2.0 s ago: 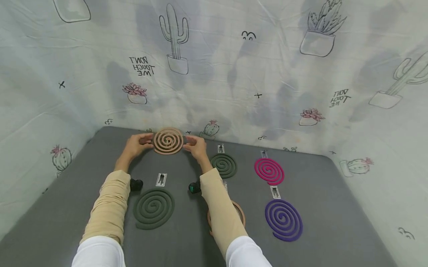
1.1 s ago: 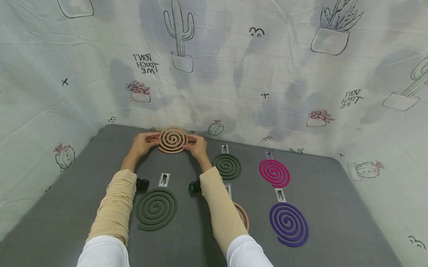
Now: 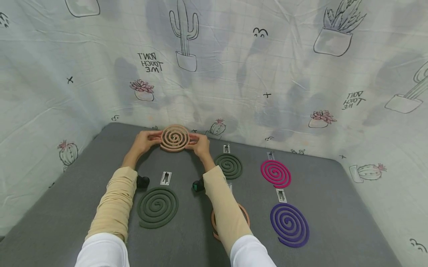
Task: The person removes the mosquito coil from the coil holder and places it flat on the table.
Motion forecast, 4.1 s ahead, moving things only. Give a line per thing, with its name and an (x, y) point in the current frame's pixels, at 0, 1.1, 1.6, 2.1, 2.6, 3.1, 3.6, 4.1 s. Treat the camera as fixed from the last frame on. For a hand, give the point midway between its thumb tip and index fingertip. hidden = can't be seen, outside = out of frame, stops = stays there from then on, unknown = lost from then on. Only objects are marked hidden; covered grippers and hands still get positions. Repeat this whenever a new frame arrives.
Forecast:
tan spiral mosquito coil: (175, 138) (175, 139) (173, 141) (173, 144) (172, 147) (172, 148) (171, 150) (172, 152)
left hand: (159, 137) (157, 137) (157, 140) (156, 143) (155, 147) (155, 148) (155, 149) (156, 151)
right hand: (183, 140) (183, 141) (182, 143) (182, 147) (181, 149) (180, 150) (180, 151) (180, 154)

